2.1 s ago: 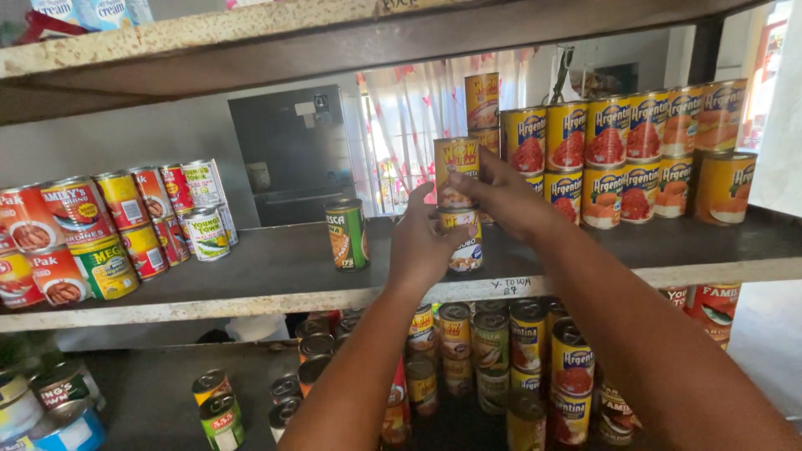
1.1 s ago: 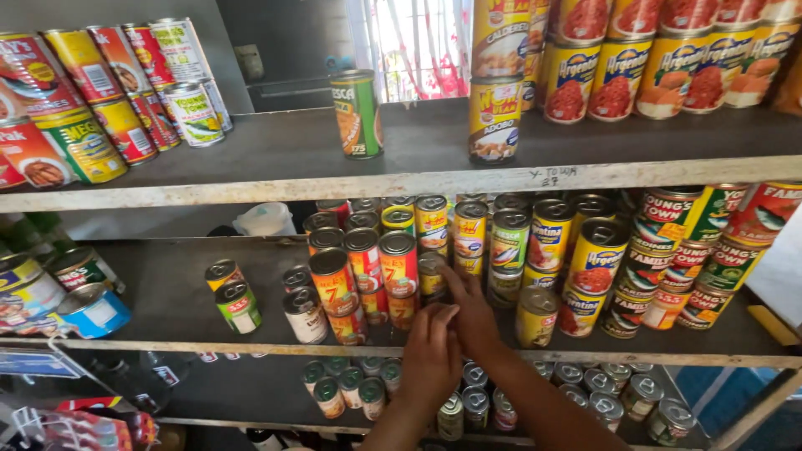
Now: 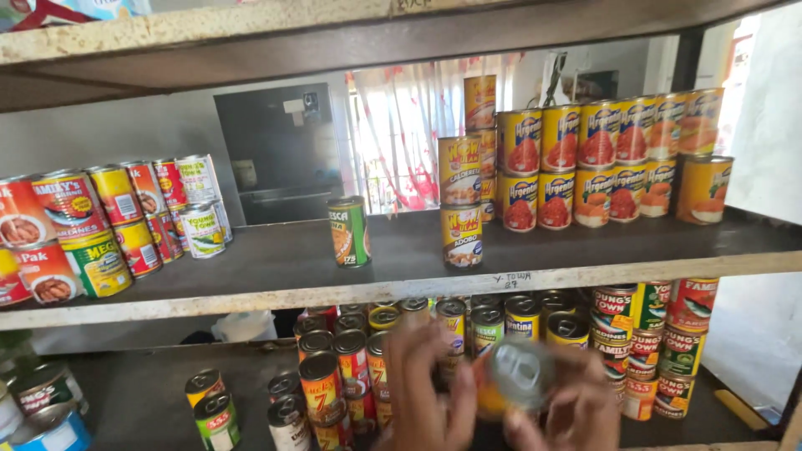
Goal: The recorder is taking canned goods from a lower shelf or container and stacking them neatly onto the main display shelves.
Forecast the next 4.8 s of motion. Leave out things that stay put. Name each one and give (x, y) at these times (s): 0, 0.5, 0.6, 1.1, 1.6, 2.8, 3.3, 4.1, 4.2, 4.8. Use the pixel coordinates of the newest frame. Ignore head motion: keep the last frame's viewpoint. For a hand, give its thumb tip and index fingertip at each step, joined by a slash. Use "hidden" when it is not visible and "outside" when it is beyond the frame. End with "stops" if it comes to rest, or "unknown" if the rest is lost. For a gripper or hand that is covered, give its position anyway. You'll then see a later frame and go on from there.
yellow Wow Ulam adobo can: (462, 237) (462, 237) (462, 237) (462, 237) (462, 237) (465, 255) (461, 247) (459, 243) (458, 243) (455, 237)
yellow Wow Ulam mechado can: (511, 380) (522, 130) (507, 120) (468, 106) (451, 106) (455, 110) (453, 109) (453, 111) stops
left hand: (461, 363)/(440, 335) (474, 197)/(438, 181) (474, 202)/(445, 190) (474, 208)/(447, 197) (472, 208)/(447, 197) (473, 224)/(441, 194) (467, 247)/(448, 227) (466, 243)/(441, 224) stops
right hand: (507, 406)/(557, 385) (523, 112)/(559, 82) (509, 100)/(541, 72) (464, 89)/(493, 65) (437, 97)/(468, 65) (462, 211)/(469, 206) (461, 214)/(462, 211) (462, 212)/(468, 197) stops

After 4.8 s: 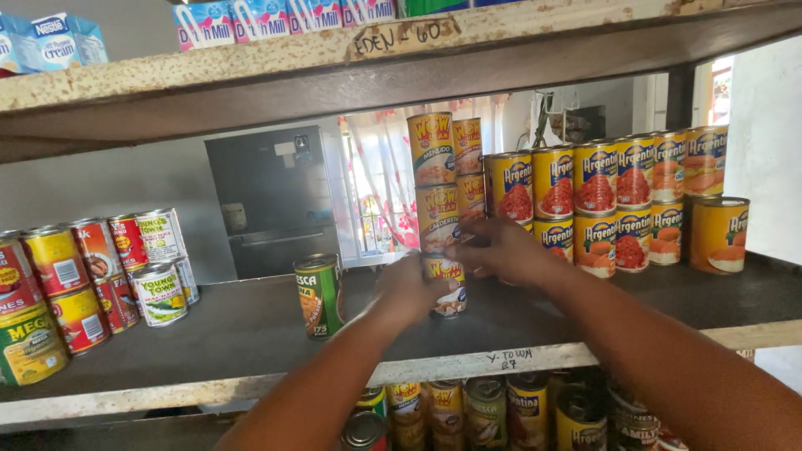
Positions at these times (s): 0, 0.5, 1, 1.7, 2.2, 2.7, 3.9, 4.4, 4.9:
yellow Wow Ulam adobo can: (446, 284) (443, 271) (439, 258) (440, 253) stops
yellow Wow Ulam caldereta can: (439, 218) (435, 210) (430, 206) stops
green Fresca tuna can: (320, 296) (320, 296) (320, 296) (320, 296) (320, 296) (320, 296) outside outside outside
left hand: (455, 287)/(431, 271) (452, 271)/(427, 263) (448, 260)/(429, 259) (447, 257)/(431, 254) (447, 256)/(413, 229) (385, 236)/(382, 208) outside outside (448, 437)/(441, 396)
right hand: (450, 252)/(457, 232) (465, 273)/(467, 269) (466, 296)/(455, 280) (467, 303)/(456, 269) (459, 303)/(447, 270) (445, 298)/(441, 284) outside/(410, 441) outside outside

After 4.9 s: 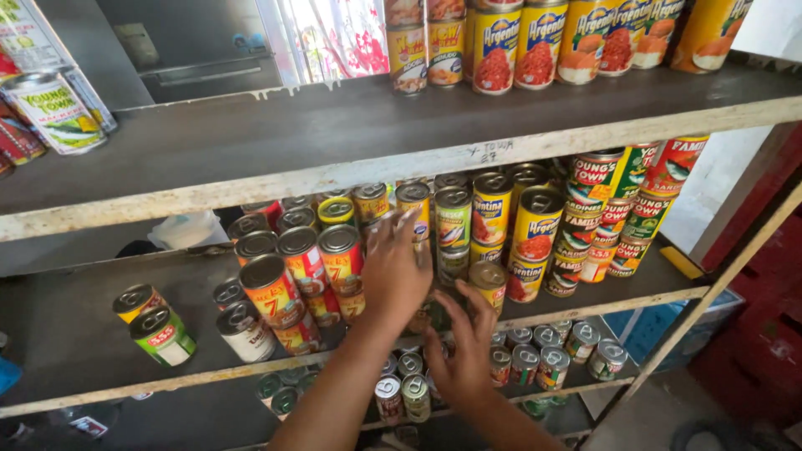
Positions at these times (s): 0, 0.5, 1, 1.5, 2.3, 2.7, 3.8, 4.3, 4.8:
yellow Wow Ulam can: (414, 210) (411, 213) (465, 272) (496, 289) (553, 284) (537, 6) (360, 20) (371, 19) (387, 8)
yellow Wow Ulam can with dark band: hidden hidden hidden (410, 225) (457, 252) (376, 95) (378, 116) (382, 108) (395, 93)
left hand: (422, 242)/(415, 210) (423, 221)/(408, 209) (430, 237)/(421, 230) (418, 239)/(411, 222) (467, 275)/(440, 260) (389, 85)/(345, 68) (386, 120)/(364, 98) (398, 116)/(376, 102) (408, 110)/(376, 110)
right hand: (432, 329)/(441, 294) (448, 316)/(453, 286) (444, 298)/(466, 264) (473, 313)/(490, 285) (511, 303)/(558, 252) (503, 66)/(514, 20) (359, 43)/(354, 22) (403, 100)/(407, 99) (427, 112)/(440, 107)

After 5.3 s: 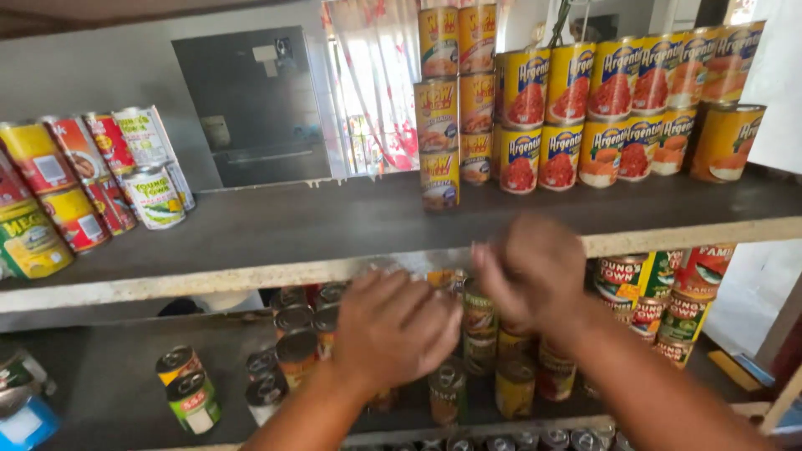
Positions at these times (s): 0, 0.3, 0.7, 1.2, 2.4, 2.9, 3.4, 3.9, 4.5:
yellow Wow Ulam can: (436, 116) (436, 116) (436, 116) (436, 116) (447, 107) (441, 113) (441, 113) (441, 113) (454, 112)
yellow Wow Ulam can with dark band: (440, 180) (440, 180) (440, 180) (440, 180) (440, 180) (443, 184) (444, 186) (444, 187) (457, 177)
yellow Wow Ulam can: (405, 290) (405, 290) (386, 295) (368, 300) (400, 21) (424, 23) (431, 26) (437, 33) (449, 33)
left hand: (448, 296)/(431, 294) (407, 323)/(399, 309) (395, 339)/(387, 305) (406, 340)/(387, 299) (433, 47)/(381, 20) (445, 40)/(416, 10) (438, 42)/(421, 14) (444, 62)/(420, 42) (460, 153)/(447, 134)
right hand: (479, 240)/(501, 260) (437, 333)/(440, 327) (414, 307)/(408, 277) (414, 299)/(414, 283) (459, 125)/(477, 96) (446, 156)/(461, 131) (444, 166)/(456, 153) (446, 168)/(460, 155) (449, 205)/(482, 193)

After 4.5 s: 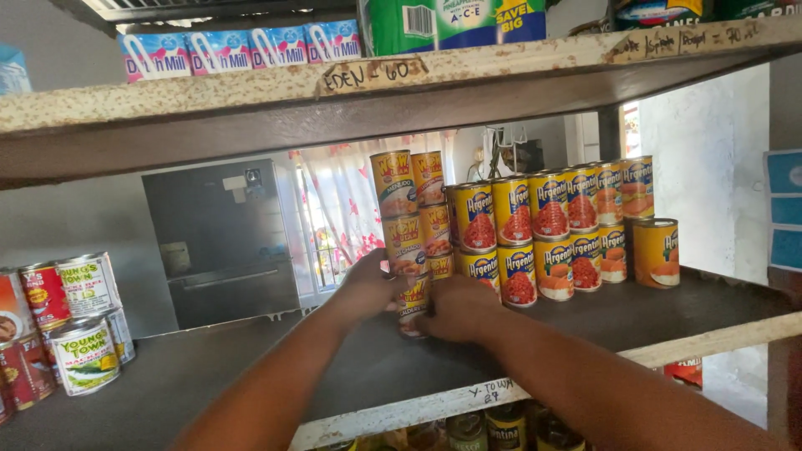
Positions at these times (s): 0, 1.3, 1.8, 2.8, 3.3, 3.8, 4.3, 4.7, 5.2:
yellow Wow Ulam can: (405, 246) (436, 232) (445, 249) stops
yellow Wow Ulam can with dark band: (412, 304) (442, 269) (446, 295) stops
yellow Wow Ulam can: (395, 184) (426, 174) (431, 175) hidden hidden hidden hidden hidden hidden
left hand: (414, 278)/(402, 259) (442, 263)/(422, 253) (414, 284)/(414, 280) outside outside outside outside outside outside
right hand: (409, 329)/(439, 313) (432, 307)/(444, 296) (437, 303)/(449, 296) outside outside outside outside outside outside

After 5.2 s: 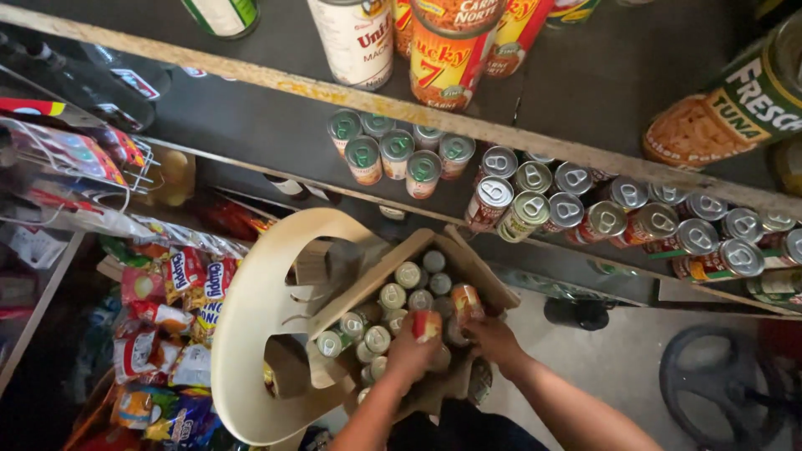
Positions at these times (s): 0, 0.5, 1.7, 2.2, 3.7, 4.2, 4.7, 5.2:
green Fresca tuna can: (727, 106) (727, 106) (721, 107) (602, 245) hidden hidden hidden hidden
left hand: (437, 333)/(417, 309) (453, 313)/(454, 300) (664, 158)/(664, 46) (574, 265)/(575, 190) (472, 286)/(470, 280) (674, 93)/(722, 16) (638, 25)/outside (669, 11)/outside
right hand: (465, 319)/(462, 324) (473, 317)/(475, 313) (666, 152)/outside (565, 267)/(645, 191) (490, 280)/(488, 267) (693, 149)/(708, 129) (634, 91)/(649, 65) (631, 96)/(685, 49)

